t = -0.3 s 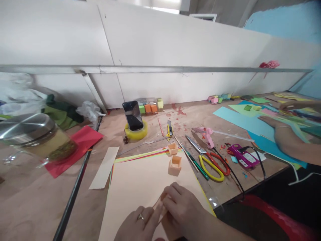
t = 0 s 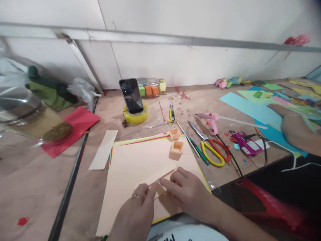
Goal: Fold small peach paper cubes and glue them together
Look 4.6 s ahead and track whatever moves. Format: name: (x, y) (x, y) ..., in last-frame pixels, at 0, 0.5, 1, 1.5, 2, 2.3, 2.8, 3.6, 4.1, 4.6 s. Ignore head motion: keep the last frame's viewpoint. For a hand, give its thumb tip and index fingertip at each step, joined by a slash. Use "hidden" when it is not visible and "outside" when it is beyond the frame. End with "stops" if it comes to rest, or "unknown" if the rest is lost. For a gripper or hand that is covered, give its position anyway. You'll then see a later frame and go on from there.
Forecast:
peach paper strip: (160, 183) (158, 184) (157, 182) (157, 179) (156, 178) (155, 178) (157, 178) (162, 177) (155, 177) (155, 176)
left hand: (144, 199)/(156, 185) (147, 194)/(156, 186) (144, 188)/(150, 190) (142, 185)/(143, 195) (140, 181)/(141, 194) (140, 181)/(140, 194) (133, 189)/(149, 178) (141, 194)/(149, 188) (140, 180)/(142, 188) (135, 181)/(142, 184)
right hand: (170, 186)/(163, 186) (174, 181)/(166, 181) (168, 181)/(165, 181) (170, 170)/(171, 176) (170, 168)/(172, 174) (170, 168)/(172, 175) (171, 167)/(168, 169) (185, 176)/(178, 181) (168, 168)/(164, 171) (169, 168)/(166, 170)

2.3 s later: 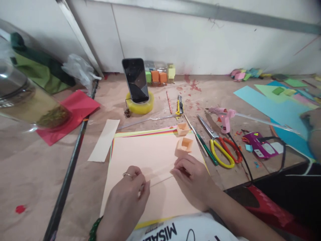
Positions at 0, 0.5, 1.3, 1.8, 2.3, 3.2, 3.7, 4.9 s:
peach paper strip: (160, 176) (161, 175) (166, 176) (158, 175) (158, 173) (149, 133) (145, 152) (145, 145)
left hand: (142, 179)/(142, 192) (135, 185)/(152, 174) (143, 191)/(151, 185) (143, 177)/(145, 184) (137, 177)/(145, 180) (158, 145)/(162, 147) (150, 140)/(157, 146) (151, 145)/(157, 150)
right hand: (175, 167)/(178, 175) (177, 166)/(174, 168) (193, 178)/(185, 182) (173, 167)/(169, 169) (174, 165)/(171, 167) (153, 126)/(151, 111) (145, 133)/(143, 119) (159, 100)/(163, 91)

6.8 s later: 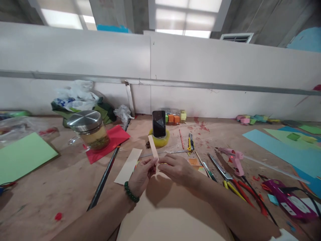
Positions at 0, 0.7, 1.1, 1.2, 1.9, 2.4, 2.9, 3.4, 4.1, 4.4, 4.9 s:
peach paper strip: (154, 151) (159, 150) (158, 149) (158, 150) (160, 152) (165, 155) (168, 157) (171, 175) (165, 181) (163, 178) (161, 182)
left hand: (160, 158)/(157, 165) (163, 163)/(163, 162) (165, 165)/(164, 162) (164, 165)/(161, 158) (166, 167)/(159, 155) (169, 171)/(171, 170) (169, 169)/(170, 173) (166, 167)/(168, 175) (164, 163)/(166, 168) (163, 165)/(167, 171) (166, 168)/(167, 176)
right hand: (160, 167)/(159, 172) (162, 161)/(164, 166) (162, 161)/(165, 165) (161, 162)/(165, 166) (164, 166)/(169, 171) (165, 168)/(169, 170) (166, 165)/(166, 169) (165, 171)/(164, 173) (167, 167)/(164, 174) (163, 164)/(166, 166) (162, 166)/(165, 168)

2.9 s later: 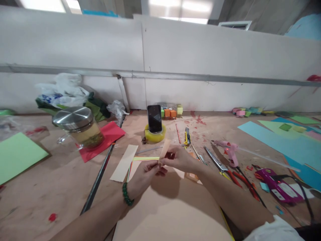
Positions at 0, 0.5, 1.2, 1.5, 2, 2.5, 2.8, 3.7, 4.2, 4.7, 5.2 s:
peach paper strip: (164, 153) (167, 170) (161, 176) (159, 174) (157, 178) (151, 152) (147, 155) (161, 156) (162, 169) (156, 170) (157, 170)
left hand: (164, 164)/(166, 168) (162, 162)/(164, 170) (160, 158)/(162, 163) (159, 161)/(163, 166) (161, 163)/(163, 171) (153, 154)/(158, 152) (160, 157)/(162, 162) (163, 162)/(164, 165) (161, 160)/(162, 159) (157, 158)/(160, 153) (157, 162)/(154, 143)
right hand: (162, 161)/(161, 165) (160, 167)/(160, 169) (162, 163)/(160, 169) (159, 160)/(161, 162) (158, 162)/(161, 163) (163, 145)/(168, 149) (155, 156)/(159, 160) (157, 161)/(160, 164) (159, 161)/(159, 167) (160, 162)/(160, 170) (157, 160)/(160, 164)

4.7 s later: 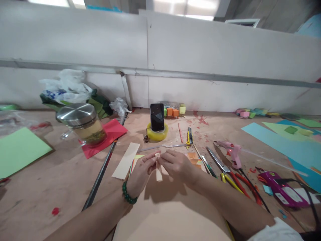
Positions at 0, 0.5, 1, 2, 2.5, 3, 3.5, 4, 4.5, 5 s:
peach paper strip: (159, 169) (159, 169) (160, 167) (164, 155) (167, 155) (163, 168) (160, 165) (161, 162) (161, 165) (151, 154)
left hand: (160, 157)/(163, 152) (160, 161)/(157, 142) (162, 161)/(160, 144) (164, 161)/(165, 167) (161, 162)/(165, 166) (159, 159)/(159, 169) (160, 156)/(162, 156) (161, 161)/(163, 168) (162, 159)/(161, 174) (162, 157)/(164, 160)
right hand: (162, 161)/(162, 169) (160, 158)/(162, 163) (159, 160)/(165, 164) (157, 160)/(163, 162) (160, 160)/(162, 161) (163, 164)/(160, 168) (162, 162)/(158, 163) (160, 160)/(161, 163) (162, 167)/(164, 168) (159, 156)/(163, 157)

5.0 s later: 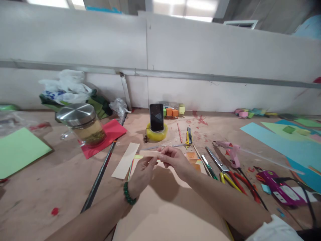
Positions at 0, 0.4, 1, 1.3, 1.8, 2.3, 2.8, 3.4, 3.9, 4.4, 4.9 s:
peach paper strip: (151, 154) (160, 152) (165, 158) (165, 157) (157, 165) (158, 161) (160, 164) (154, 155) (159, 159) (161, 157) (162, 158)
left hand: (162, 157)/(164, 160) (159, 159)/(160, 167) (157, 161)/(158, 169) (157, 160)/(157, 170) (158, 157)/(157, 166) (160, 159)/(165, 155) (162, 162)/(158, 145) (161, 157)/(163, 164) (161, 161)/(163, 168) (163, 158)/(166, 161) (161, 160)/(164, 168)
right hand: (158, 156)/(163, 157) (159, 162)/(161, 161) (161, 160)/(158, 161) (160, 158)/(159, 161) (160, 163)/(157, 165) (159, 158)/(158, 156) (157, 161)/(163, 167) (157, 155)/(161, 160) (158, 160)/(160, 160) (159, 159)/(162, 161) (161, 160)/(162, 162)

